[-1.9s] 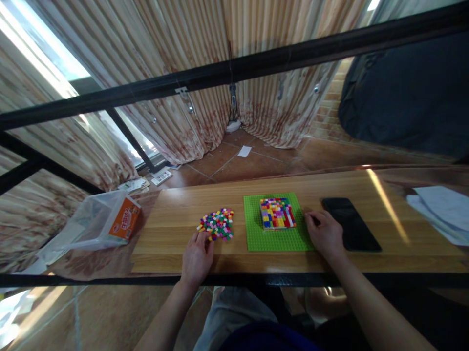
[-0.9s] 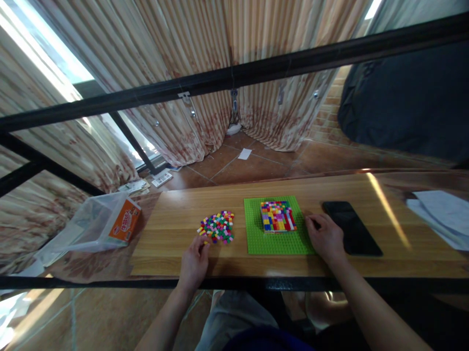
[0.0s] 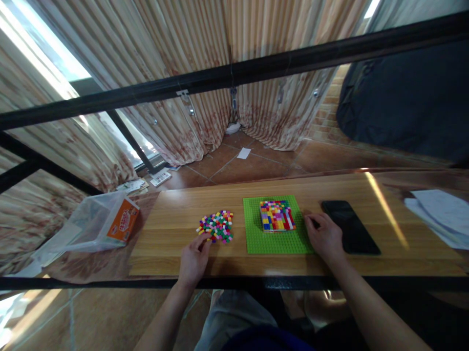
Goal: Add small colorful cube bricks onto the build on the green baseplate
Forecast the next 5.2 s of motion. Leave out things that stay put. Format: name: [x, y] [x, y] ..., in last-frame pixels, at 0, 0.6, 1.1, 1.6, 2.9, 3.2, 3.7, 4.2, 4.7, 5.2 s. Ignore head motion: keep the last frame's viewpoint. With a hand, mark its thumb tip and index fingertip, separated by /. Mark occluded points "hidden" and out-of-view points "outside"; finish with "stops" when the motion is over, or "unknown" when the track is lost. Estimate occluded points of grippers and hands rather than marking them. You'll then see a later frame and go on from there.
small orange-yellow cube brick: [208, 240] [244, 221] [268, 210] [271, 210] hidden hidden hidden hidden hidden hidden
small yellow cube brick: hidden hidden hidden hidden hidden hidden [209, 242] [209, 238] [255, 218] [267, 211]
left hand: [210, 241]/[212, 237] [240, 223]/[246, 221] [267, 212]/[270, 210] [271, 212]/[272, 213] [268, 217]/[270, 217] [254, 221]/[260, 211] [205, 244]/[208, 241] [208, 241]/[211, 240] [252, 220]/[257, 220] [265, 213]/[267, 213]

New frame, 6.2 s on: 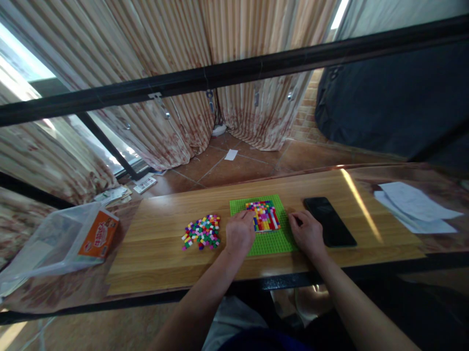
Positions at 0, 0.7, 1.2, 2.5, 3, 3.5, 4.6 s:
small light purple cube brick: hidden hidden hidden [210, 241] [249, 217] [251, 213] hidden
left hand: [252, 219]/[256, 216] [251, 220]/[256, 215] [228, 231]/[234, 222] [208, 241]/[213, 240] [246, 218]/[250, 218] [249, 214]/[252, 214] [235, 216]/[234, 217]

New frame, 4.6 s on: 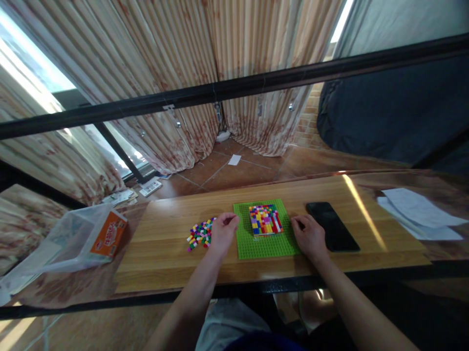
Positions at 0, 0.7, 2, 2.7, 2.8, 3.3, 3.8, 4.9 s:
small pink cube brick: hidden [201, 238] [220, 236] [253, 214] [253, 214] [252, 216] [253, 216] hidden
left hand: [240, 218]/[238, 219] [202, 242]/[201, 238] [220, 236]/[221, 240] [253, 216]/[253, 217] [253, 216]/[253, 217] [253, 217]/[252, 218] [254, 217]/[252, 218] [189, 258]/[191, 256]

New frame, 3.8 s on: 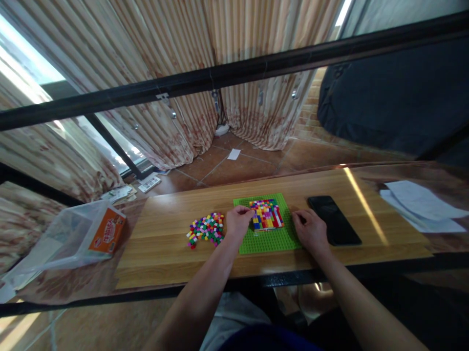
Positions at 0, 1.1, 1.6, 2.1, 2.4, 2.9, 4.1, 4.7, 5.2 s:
small magenta cube brick: [193, 247] [193, 247] [197, 245] [235, 227] [251, 216] [253, 214] hidden hidden hidden
left hand: [254, 212]/[252, 213] [189, 254]/[191, 251] [195, 248]/[199, 247] [233, 229]/[237, 227] [249, 217]/[252, 215] [253, 216]/[255, 213] [241, 224]/[241, 223] [188, 247]/[188, 243] [197, 241]/[198, 242]

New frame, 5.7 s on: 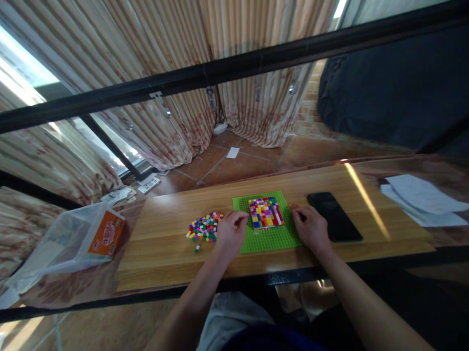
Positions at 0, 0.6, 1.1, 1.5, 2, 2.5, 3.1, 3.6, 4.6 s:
small red cube brick: [246, 216] [256, 209] [257, 211] hidden hidden hidden hidden hidden hidden
small white cube brick: [197, 247] [197, 247] [197, 247] [197, 247] [197, 247] [198, 247] [199, 248] [202, 236] [205, 230]
left hand: [245, 220]/[251, 219] [256, 212]/[259, 213] [256, 212]/[259, 214] [255, 213]/[253, 209] [256, 216]/[251, 213] [205, 247]/[204, 243] [198, 248]/[200, 250] [203, 238]/[206, 239] [208, 233]/[211, 231]

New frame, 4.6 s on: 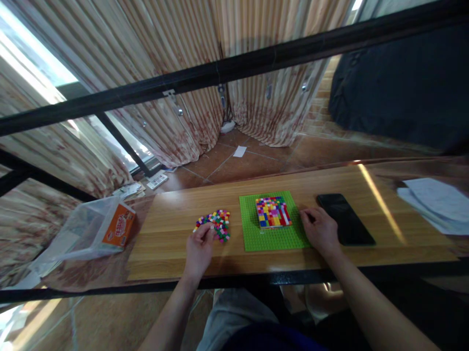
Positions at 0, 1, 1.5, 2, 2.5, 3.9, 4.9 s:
small white cube brick: [212, 226] [224, 225] [255, 214] [265, 208] hidden hidden hidden
left hand: [215, 229]/[217, 228] [224, 226]/[221, 228] [252, 216]/[257, 216] [266, 212]/[268, 215] [264, 212]/[267, 209] [214, 248]/[217, 241] [216, 248]/[220, 242]
right hand: [302, 212]/[301, 216] [302, 212]/[300, 216] [302, 211]/[300, 216] [302, 211]/[300, 216] [302, 211]/[299, 216] [266, 212]/[263, 213] [268, 211]/[264, 211]

